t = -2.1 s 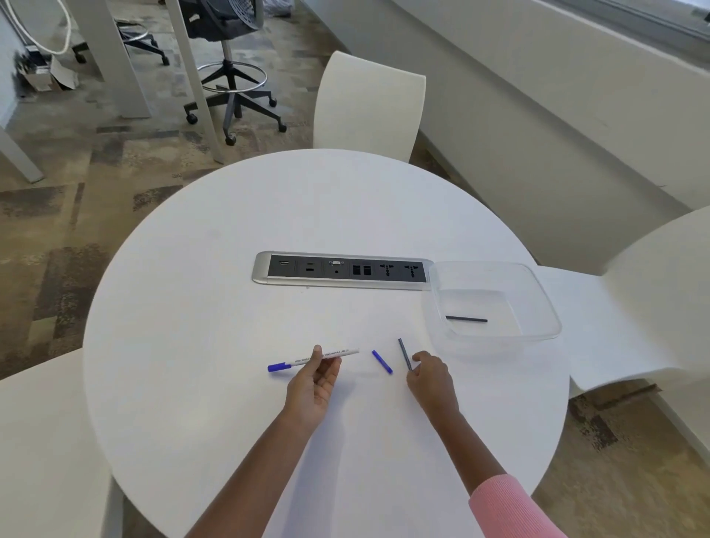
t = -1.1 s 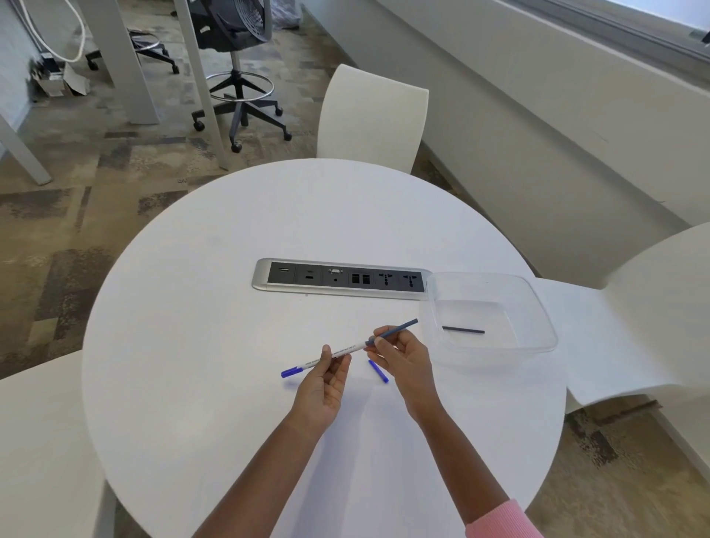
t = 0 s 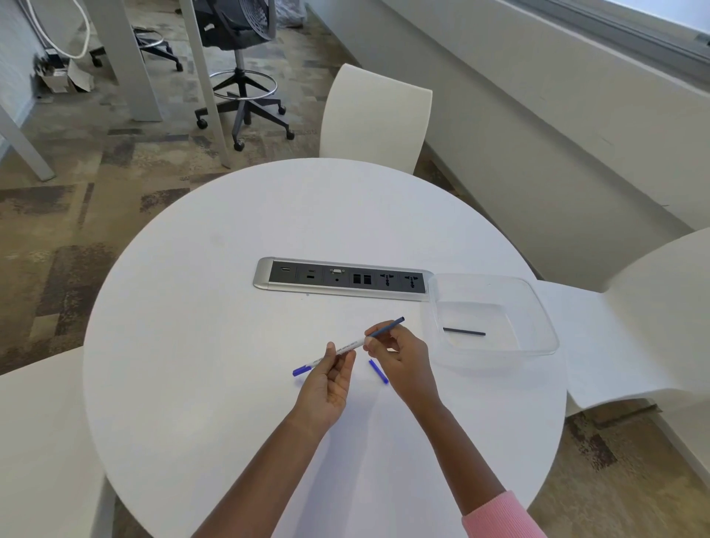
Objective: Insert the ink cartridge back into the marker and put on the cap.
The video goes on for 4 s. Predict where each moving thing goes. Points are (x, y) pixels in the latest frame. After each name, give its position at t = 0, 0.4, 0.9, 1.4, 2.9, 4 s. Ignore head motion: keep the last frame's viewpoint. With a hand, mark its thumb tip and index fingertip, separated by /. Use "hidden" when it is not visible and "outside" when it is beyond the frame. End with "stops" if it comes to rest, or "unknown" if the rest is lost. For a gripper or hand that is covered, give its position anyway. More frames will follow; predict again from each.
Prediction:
white marker with blue lid: (331, 356) (328, 353) (315, 361) (309, 365) (312, 361) (318, 358)
left hand: (335, 347)/(346, 349) (334, 342)/(344, 343) (321, 350)/(327, 354) (318, 353)/(323, 356) (323, 353)/(328, 357) (328, 350)/(334, 353)
right hand: (369, 338)/(367, 335) (367, 335)/(373, 316) (384, 377)/(387, 370) (387, 371)/(385, 370) (393, 357)/(378, 360) (383, 360)/(378, 360)

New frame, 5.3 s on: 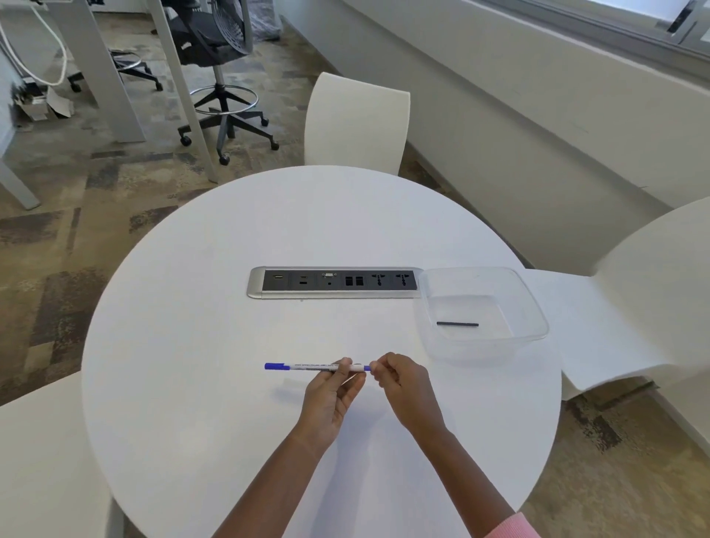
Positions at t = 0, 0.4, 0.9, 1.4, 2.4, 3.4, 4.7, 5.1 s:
white marker with blue lid: (314, 367) (313, 366) (315, 364) (317, 360) (313, 355) (309, 347) (305, 345) (312, 347)
small blue end cap: (367, 368) (367, 370) (368, 366) (370, 364) (366, 361) stops
left hand: (349, 362)/(354, 362) (348, 362)/(353, 362) (349, 358)/(356, 359) (351, 356)/(358, 357) (348, 354)/(355, 354) (345, 346)/(351, 346) (342, 345)/(348, 343) (348, 346)/(355, 348)
right hand: (376, 363)/(372, 377) (371, 372)/(366, 374) (373, 362)/(368, 376) (375, 360)/(376, 380) (367, 351)/(374, 380) (373, 337)/(364, 377) (367, 357)/(370, 351) (372, 356)/(378, 373)

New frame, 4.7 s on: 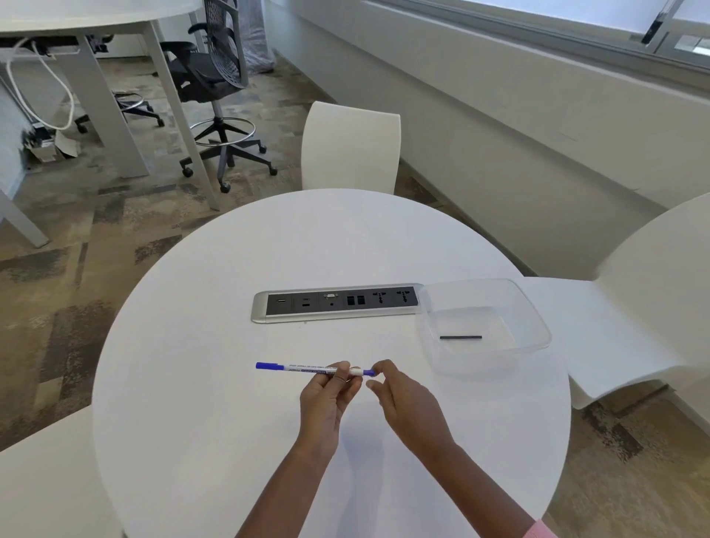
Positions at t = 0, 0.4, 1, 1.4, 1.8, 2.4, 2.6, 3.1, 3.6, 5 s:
small blue end cap: (369, 373) (371, 378) (376, 375) (374, 374) (372, 373) (369, 372) (373, 373) (378, 369) stops
left hand: (346, 366)/(352, 364) (352, 367)/(359, 368) (354, 365)/(362, 366) (356, 371)/(363, 371) (358, 368)/(364, 372) (346, 365)/(352, 364) (348, 365)/(355, 366) (349, 367)/(355, 368) (317, 372)/(322, 366) (312, 373)/(318, 369)
right hand: (371, 377)/(373, 371) (375, 376)/(382, 392) (379, 363)/(374, 394) (376, 376)/(379, 388) (377, 374)/(383, 396) (370, 368)/(368, 369) (369, 369)/(369, 378) (370, 372)/(374, 392) (383, 365)/(375, 361) (381, 364)/(373, 367)

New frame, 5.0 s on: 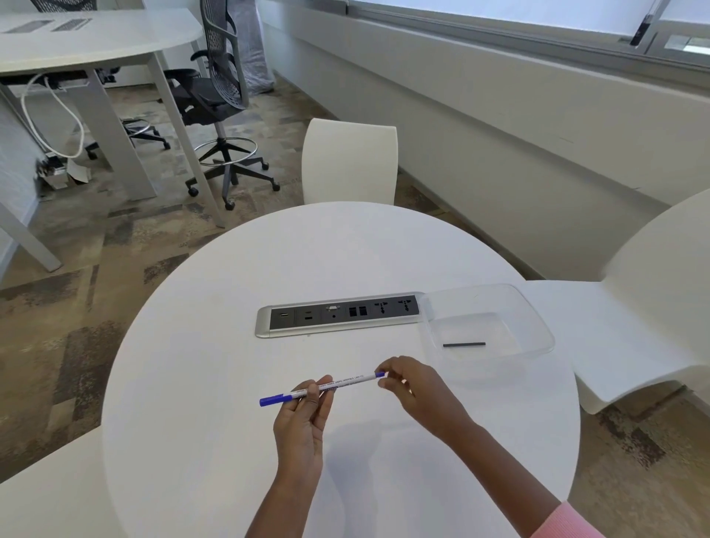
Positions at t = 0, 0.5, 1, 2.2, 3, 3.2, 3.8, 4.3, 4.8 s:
white marker with blue lid: (318, 388) (321, 392) (320, 388) (317, 385) (317, 379) (320, 378) (308, 370) (314, 377) (317, 372)
small blue end cap: (382, 375) (382, 375) (383, 375) (380, 374) hidden hidden (369, 359) (374, 361) (379, 363)
left hand: (314, 386)/(320, 381) (317, 389)/(322, 384) (316, 385)/(319, 378) (313, 381)/(317, 377) (312, 375)/(316, 372) (317, 374)/(319, 371) (303, 368)/(307, 363) (309, 373)/(314, 369) (312, 368)/(316, 365)
right hand: (382, 375)/(375, 377) (382, 376)/(384, 392) (387, 358)/(377, 382) (388, 350)/(376, 378) (382, 362)/(379, 375) (383, 375)/(386, 392) (372, 363)/(365, 354) (378, 358)/(373, 370) (388, 351)/(376, 371)

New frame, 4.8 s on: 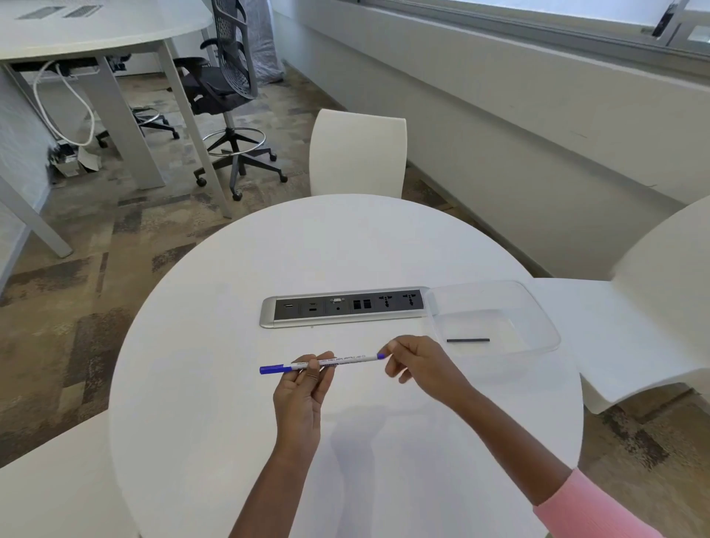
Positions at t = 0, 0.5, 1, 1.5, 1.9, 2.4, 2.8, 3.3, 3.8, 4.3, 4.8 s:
white marker with blue lid: (319, 363) (321, 364) (325, 364) (318, 360) (321, 363) (326, 362) (322, 356) (321, 358) (335, 368) (348, 386) (362, 356)
small blue end cap: (382, 356) (384, 359) (383, 356) (382, 354) (383, 360) (385, 357) (387, 355) (387, 357) (390, 395) (392, 432) hidden
left hand: (315, 359)/(319, 356) (316, 361)/(319, 357) (323, 358)/(325, 358) (315, 356)/(317, 354) (316, 359)/(321, 355) (326, 355)/(328, 355) (319, 352)/(322, 348) (317, 352)/(321, 350) (337, 362)/(340, 363) (349, 378)/(354, 376) (315, 388)/(304, 390)
right hand: (391, 344)/(378, 364) (383, 357)/(386, 363) (388, 366)/(397, 380) (393, 350)/(383, 360) (383, 357)/(385, 362) (388, 372)/(401, 391) (402, 348)/(389, 362) (389, 355)/(387, 360) (405, 391)/(395, 399) (361, 401)/(361, 404) (364, 380)/(372, 376)

